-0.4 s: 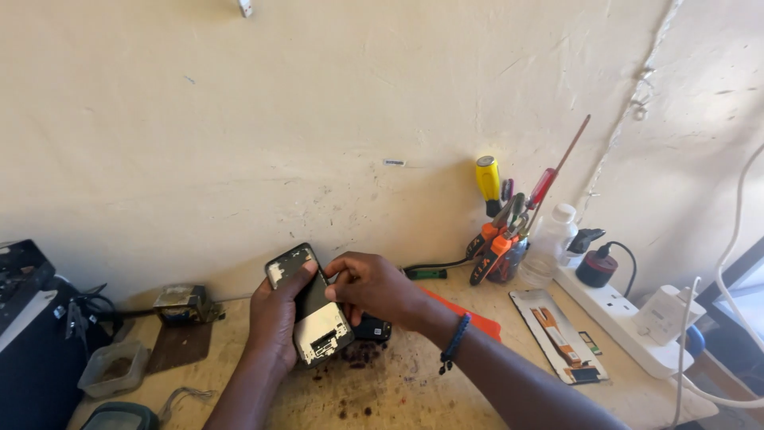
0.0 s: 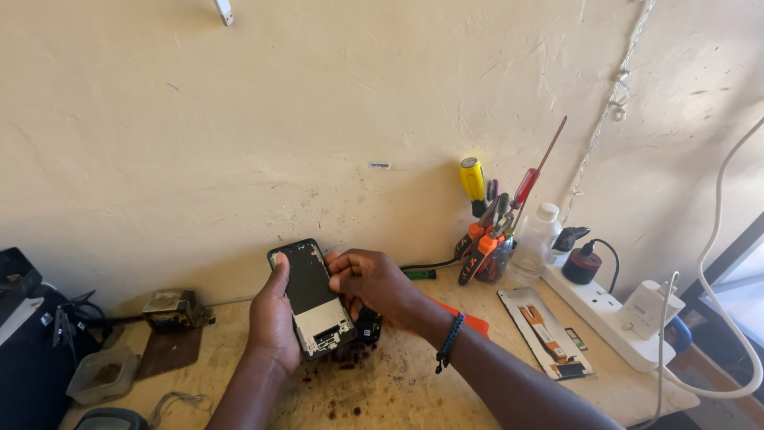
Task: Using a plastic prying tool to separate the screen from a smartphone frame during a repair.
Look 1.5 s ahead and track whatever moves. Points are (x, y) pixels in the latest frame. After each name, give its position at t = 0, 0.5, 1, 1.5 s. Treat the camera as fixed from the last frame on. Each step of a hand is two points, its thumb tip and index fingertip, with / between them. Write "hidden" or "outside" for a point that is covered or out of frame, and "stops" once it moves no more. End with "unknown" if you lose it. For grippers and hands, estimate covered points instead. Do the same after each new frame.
black and silver smartphone frame: (312, 299) (371, 292) (357, 306) (348, 307)
small thin prying tool: (330, 272) (183, 304) hidden hidden
left hand: (280, 254)/(307, 257) (352, 257)/(395, 268) (329, 262)/(362, 267) (322, 264)/(354, 266)
right hand: (327, 281)/(332, 283) (189, 308)/(183, 307) (133, 345)/(122, 348) (88, 355)/(100, 369)

